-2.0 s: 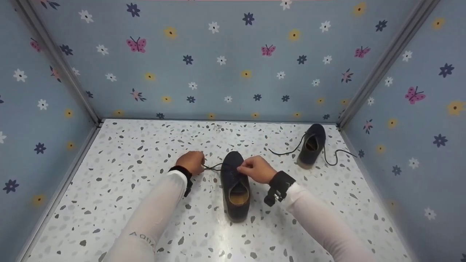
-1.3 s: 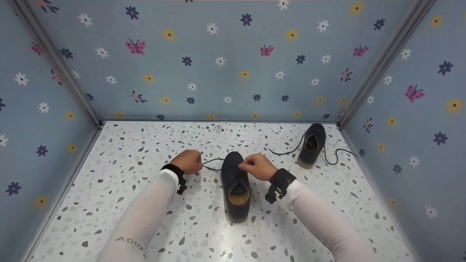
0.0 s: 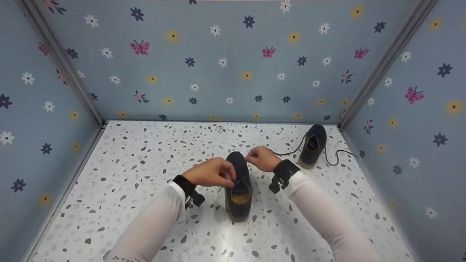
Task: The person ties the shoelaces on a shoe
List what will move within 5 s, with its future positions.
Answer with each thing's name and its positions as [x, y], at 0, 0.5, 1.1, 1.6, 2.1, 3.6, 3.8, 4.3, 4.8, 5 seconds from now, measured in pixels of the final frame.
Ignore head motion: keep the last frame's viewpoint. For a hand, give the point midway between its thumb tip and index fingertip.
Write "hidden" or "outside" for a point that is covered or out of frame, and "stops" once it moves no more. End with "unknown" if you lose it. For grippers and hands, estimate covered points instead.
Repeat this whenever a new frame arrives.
left hand: [228, 180] [241, 192] [230, 159] [235, 162] [233, 161] [226, 160] [225, 161] [225, 167] [227, 182] [227, 187]
right hand: [243, 158] [244, 157] [240, 158] [240, 157] [241, 162] [240, 171] stops

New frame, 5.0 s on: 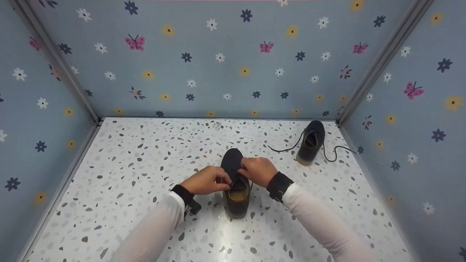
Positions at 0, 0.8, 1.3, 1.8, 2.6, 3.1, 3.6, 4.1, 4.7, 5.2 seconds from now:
left hand: [225, 184] [225, 173] [230, 173] [230, 173] [230, 173] [229, 173] [229, 173] [230, 171] [226, 177] [220, 172]

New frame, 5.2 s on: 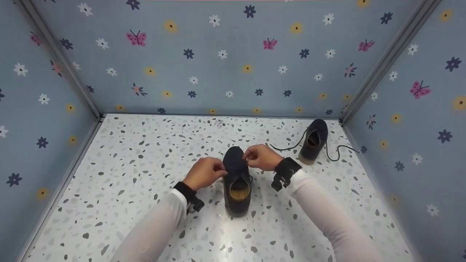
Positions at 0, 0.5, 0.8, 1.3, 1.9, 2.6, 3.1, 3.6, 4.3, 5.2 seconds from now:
navy lace-up shoe: [237, 181] [237, 181] [237, 182] [236, 181] [236, 181] [236, 181] [236, 181] [236, 180] [236, 181] [188, 164]
left hand: [221, 170] [217, 170] [216, 171] [213, 172] [210, 173] [209, 175] [212, 171] [211, 167] [223, 185] [173, 168]
right hand: [242, 159] [245, 161] [247, 160] [253, 158] [259, 162] [259, 163] [256, 162] [255, 161] [272, 161] [294, 151]

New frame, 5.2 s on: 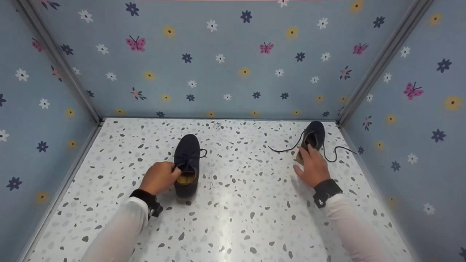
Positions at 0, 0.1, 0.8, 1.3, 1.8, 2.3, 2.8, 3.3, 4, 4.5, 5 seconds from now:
navy lace-up shoe: [187, 166] [182, 168] [177, 169] stops
navy lace-up shoe: [311, 143] [311, 143] [311, 143] [303, 140] [283, 133] [251, 147] [245, 153] [244, 169] [240, 183] stops
left hand: [172, 171] [167, 170] [162, 172] [161, 170] [179, 147] [226, 157] [224, 161] [214, 158] [208, 168] [218, 175] [220, 161]
right hand: [292, 153] [295, 150] [299, 147] [295, 147] [279, 147] [256, 168] [251, 175] [243, 190] [233, 201] [268, 173] [265, 175]

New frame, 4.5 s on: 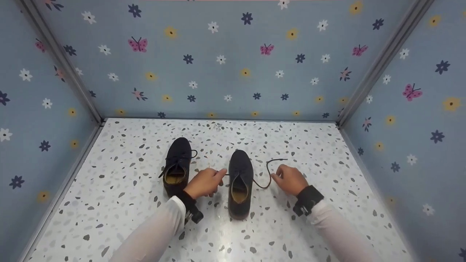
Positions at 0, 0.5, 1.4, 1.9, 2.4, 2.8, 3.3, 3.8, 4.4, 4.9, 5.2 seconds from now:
left hand: [218, 175] [221, 161] [220, 148] [220, 147] [228, 147] [237, 150] [243, 154] [240, 156] [236, 153] stops
right hand: [268, 173] [265, 176] [270, 161] [273, 149] [263, 134] [251, 133] [244, 132] [244, 138] [249, 155] [250, 160] [249, 159]

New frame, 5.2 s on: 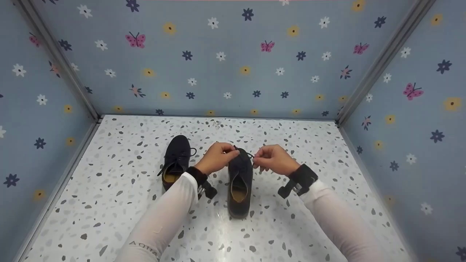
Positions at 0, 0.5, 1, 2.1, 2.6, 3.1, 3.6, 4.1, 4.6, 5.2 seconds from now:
left hand: [232, 150] [230, 153] [229, 158] [225, 169] [226, 168] [226, 166] [228, 156] [222, 148] [212, 142] [187, 153]
right hand: [249, 158] [242, 163] [239, 173] [243, 153] [239, 165] [248, 143] [258, 141] [273, 141] [287, 148] [302, 163]

